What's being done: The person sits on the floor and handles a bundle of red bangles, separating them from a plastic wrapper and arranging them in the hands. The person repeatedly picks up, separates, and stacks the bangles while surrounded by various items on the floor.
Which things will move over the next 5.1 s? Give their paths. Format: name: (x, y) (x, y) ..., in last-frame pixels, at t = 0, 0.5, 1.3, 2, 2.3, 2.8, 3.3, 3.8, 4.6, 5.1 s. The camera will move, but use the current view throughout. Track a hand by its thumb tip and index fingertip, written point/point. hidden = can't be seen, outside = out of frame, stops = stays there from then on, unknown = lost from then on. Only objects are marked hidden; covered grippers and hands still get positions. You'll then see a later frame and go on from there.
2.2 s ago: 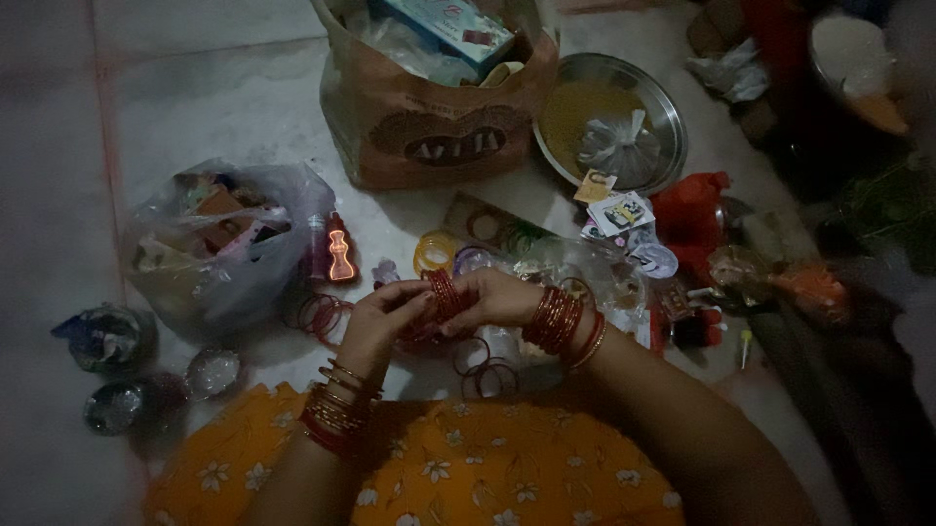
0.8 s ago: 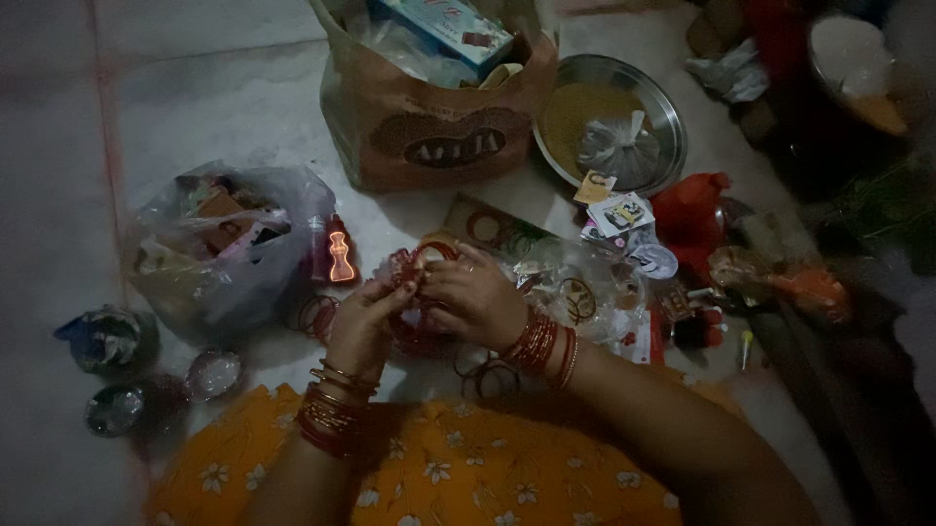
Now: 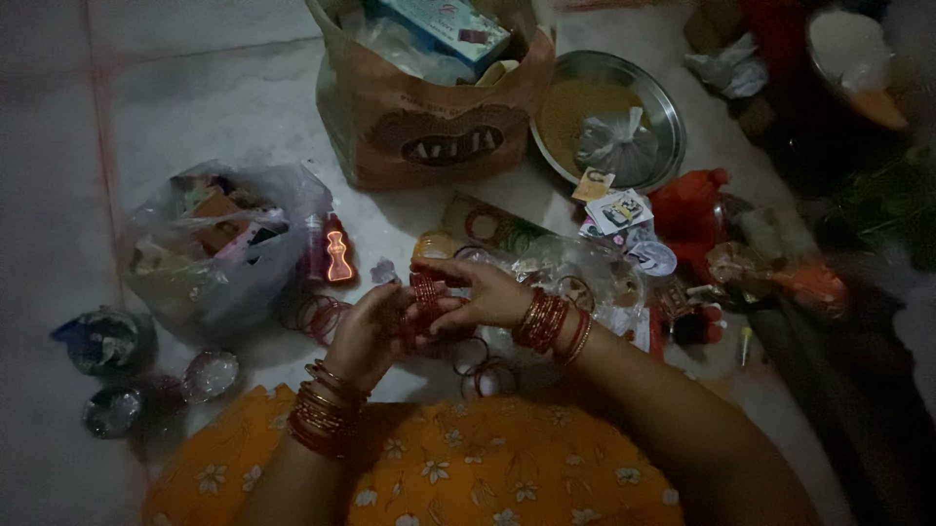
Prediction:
stack of red bangles: (426, 295) (425, 303) (433, 298) (422, 282) (410, 273) (442, 275) (481, 311) (510, 253) (544, 200) (544, 270)
left hand: (391, 280)/(416, 293) (401, 289)/(438, 292) (393, 288)/(426, 294) (359, 262)/(428, 274) (345, 255)/(410, 265) (373, 265)/(436, 267) (409, 280)/(456, 273) (417, 290)/(425, 268) (418, 305)/(422, 282) (440, 352)/(449, 328)
right hand: (436, 329)/(416, 263) (434, 341)/(406, 267) (430, 336)/(410, 272) (437, 285)/(444, 271) (429, 291)/(438, 270) (452, 271)/(444, 275) (457, 330)/(448, 324) (487, 260)/(483, 262) (550, 176)/(548, 201) (553, 241)/(539, 244)

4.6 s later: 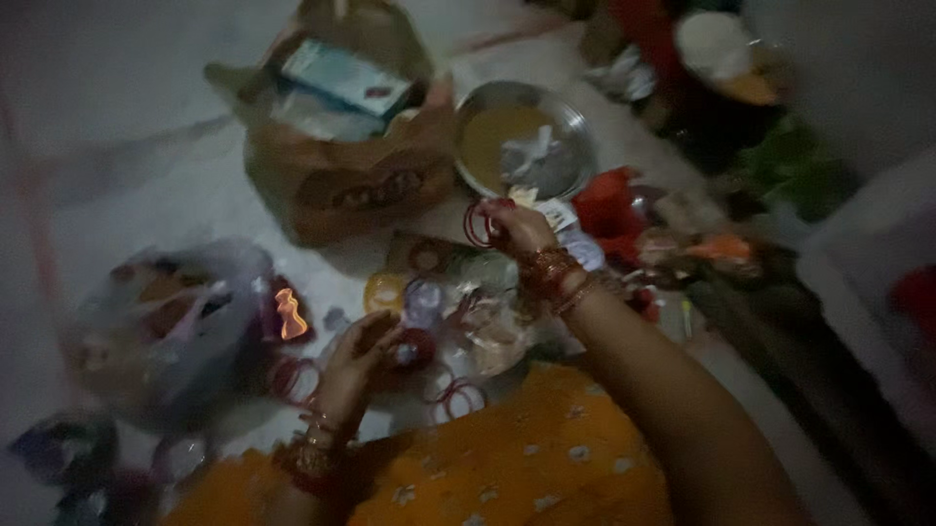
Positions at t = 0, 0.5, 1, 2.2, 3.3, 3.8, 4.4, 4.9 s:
stack of red bangles: (484, 222) (496, 287) (494, 289) (468, 305) (459, 307) (459, 311) (465, 305) (458, 309)
bunch of dark red and gold bangles: hidden hidden hidden (431, 344) (420, 345) (411, 340) (401, 334) (403, 331)
left hand: (381, 343)/(382, 319) (419, 384)/(425, 359) (466, 316)/(459, 302) (437, 356)/(422, 337) (419, 352)/(402, 334) (443, 359)/(413, 324) (418, 337)/(380, 308) (398, 337)/(378, 321)
right hand: (484, 199)/(489, 222) (498, 259)/(487, 263) (498, 258)/(495, 275) (462, 290)/(452, 302) (451, 300)/(436, 306) (448, 306)/(434, 312) (457, 296)/(440, 300) (444, 327)/(436, 312)

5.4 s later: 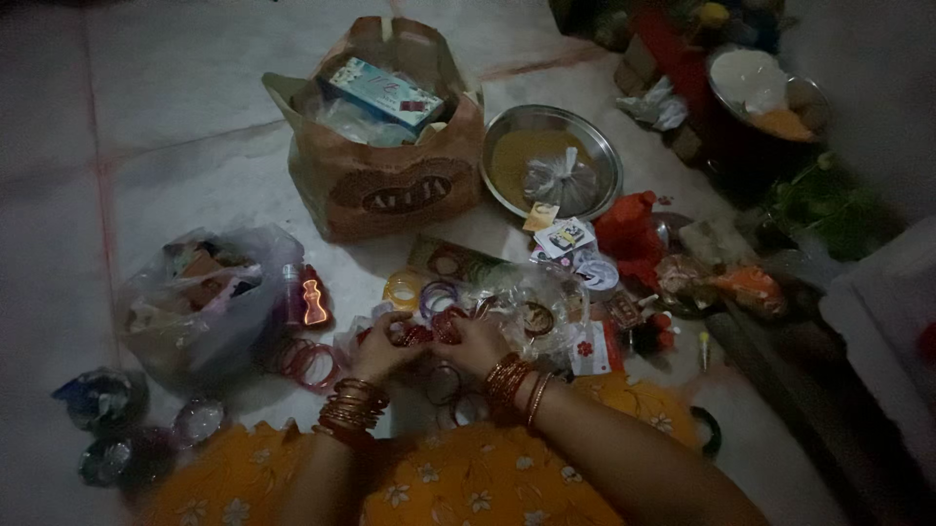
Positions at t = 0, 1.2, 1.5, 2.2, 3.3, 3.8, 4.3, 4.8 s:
stack of red bangles: (448, 326) (456, 316) (458, 318) (470, 311) (479, 302) (472, 305) (482, 301) (468, 317)
bunch of dark red and gold bangles: (409, 335) (429, 330) (426, 330) (458, 321) (445, 310) (428, 317) stops
thin clear plastic wrapper: (420, 336) (445, 302) (442, 305) (404, 322) hidden hidden (419, 333) (419, 333)
left hand: (422, 345)/(405, 316) (441, 343)/(426, 291) (433, 338)/(427, 296) (357, 330)/(351, 323) (433, 341)/(419, 301) (414, 341)/(417, 283) (417, 340)/(419, 281) (418, 328)/(417, 285)
right hand: (433, 346)/(446, 333) (441, 330)/(439, 323) (445, 331)/(437, 322) (477, 304)/(477, 306) (461, 316)/(466, 295) (463, 316)/(452, 304) (484, 300)/(474, 298) (454, 332)/(453, 326)

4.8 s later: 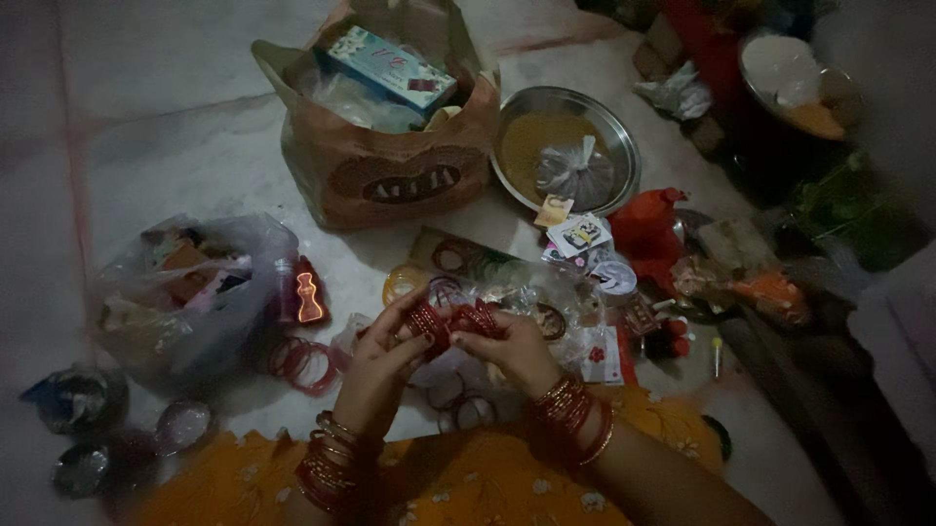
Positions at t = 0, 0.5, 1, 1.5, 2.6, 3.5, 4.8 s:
stack of red bangles: (475, 321) (471, 324) (467, 325) (478, 270) (498, 324) (494, 318) (482, 340)
bunch of dark red and gold bangles: (429, 327) (425, 323) (421, 322) (370, 308) (429, 337) (407, 329) (410, 335)
left hand: (425, 337)/(423, 289) (422, 335)/(421, 287) (424, 332)/(419, 287) (380, 307)/(373, 277) (391, 311)/(429, 288) (397, 313)/(414, 295) (400, 321)/(421, 305)
right hand: (461, 338)/(459, 330) (456, 342)/(458, 338) (451, 344)/(449, 334) (478, 285)/(482, 285) (514, 309)/(513, 321) (488, 325)/(477, 326) (513, 291)/(469, 333)

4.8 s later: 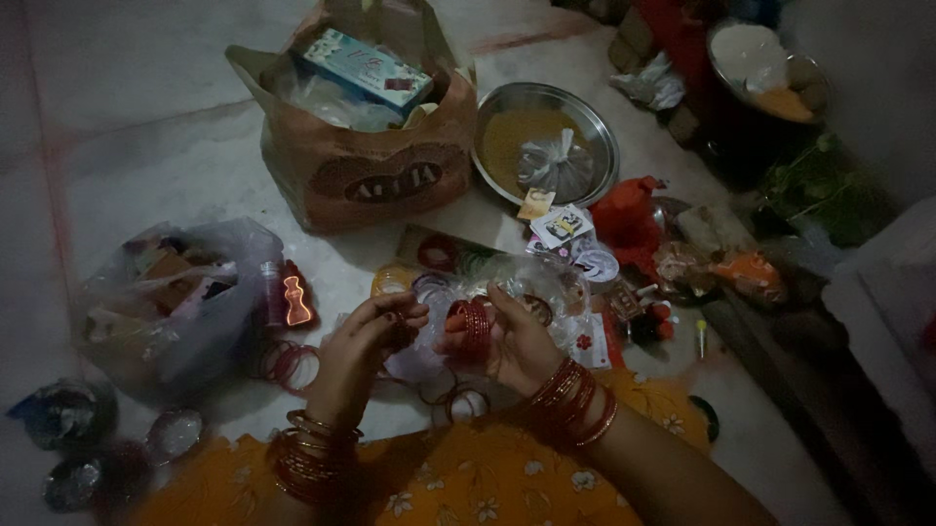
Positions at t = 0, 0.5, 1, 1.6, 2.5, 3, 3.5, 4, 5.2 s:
stack of red bangles: (469, 330) (467, 336) (474, 316) (474, 317) (468, 329) (469, 319) (468, 321) (476, 309) (474, 317)
bunch of dark red and gold bangles: (398, 329) (400, 330) (412, 329) (409, 336) (397, 327) (418, 334) (420, 332) (374, 318) (423, 328)
single dark green bangle: hidden hidden hidden hidden hidden hidden hidden (432, 324) (376, 303)
left hand: (387, 316)/(408, 299) (404, 322)/(417, 301) (376, 302)/(421, 289) (386, 306)/(421, 293) (360, 295)/(407, 285) (379, 297)/(430, 289) (386, 304)/(427, 291) (391, 317)/(393, 297) (379, 303)/(426, 283)
right hand: (498, 281)/(456, 324) (500, 284)/(485, 343) (463, 325)/(452, 324) (454, 336)/(446, 324) (495, 285)/(450, 308) (447, 342)/(440, 329) (447, 344)/(445, 336) (463, 319)/(459, 324) (455, 335)/(451, 328)

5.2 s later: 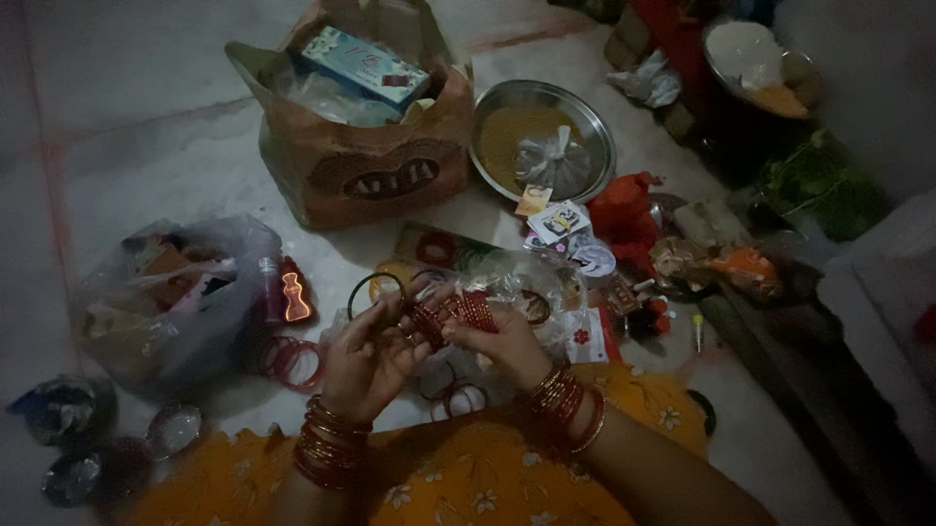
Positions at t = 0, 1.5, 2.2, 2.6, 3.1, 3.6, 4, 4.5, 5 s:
stack of red bangles: (474, 314) (466, 316) (463, 316) (473, 310) (468, 315) (475, 314) (473, 313) (473, 315) (527, 266)
bunch of dark red and gold bangles: (423, 324) (397, 327) (397, 326) (411, 327) (421, 326) hidden hidden hidden hidden
single dark green bangle: (376, 300) (354, 296) (355, 296) (369, 298) (383, 303) (335, 289) (336, 291) (354, 297) (387, 267)
left hand: (379, 299)/(426, 280) (361, 294)/(405, 280) (362, 297)/(406, 280) (374, 299)/(416, 286) (390, 303)/(432, 288) (343, 292)/(386, 278) (345, 291)/(386, 280) (366, 297)/(403, 286) (398, 274)/(413, 281)
right hand: (455, 332)/(451, 325) (463, 335)/(445, 302) (455, 330)/(430, 313) (451, 332)/(444, 318) (445, 340)/(442, 330) (489, 293)/(469, 295) (498, 273)/(455, 296) (505, 269)/(451, 294) (567, 230)/(520, 239)

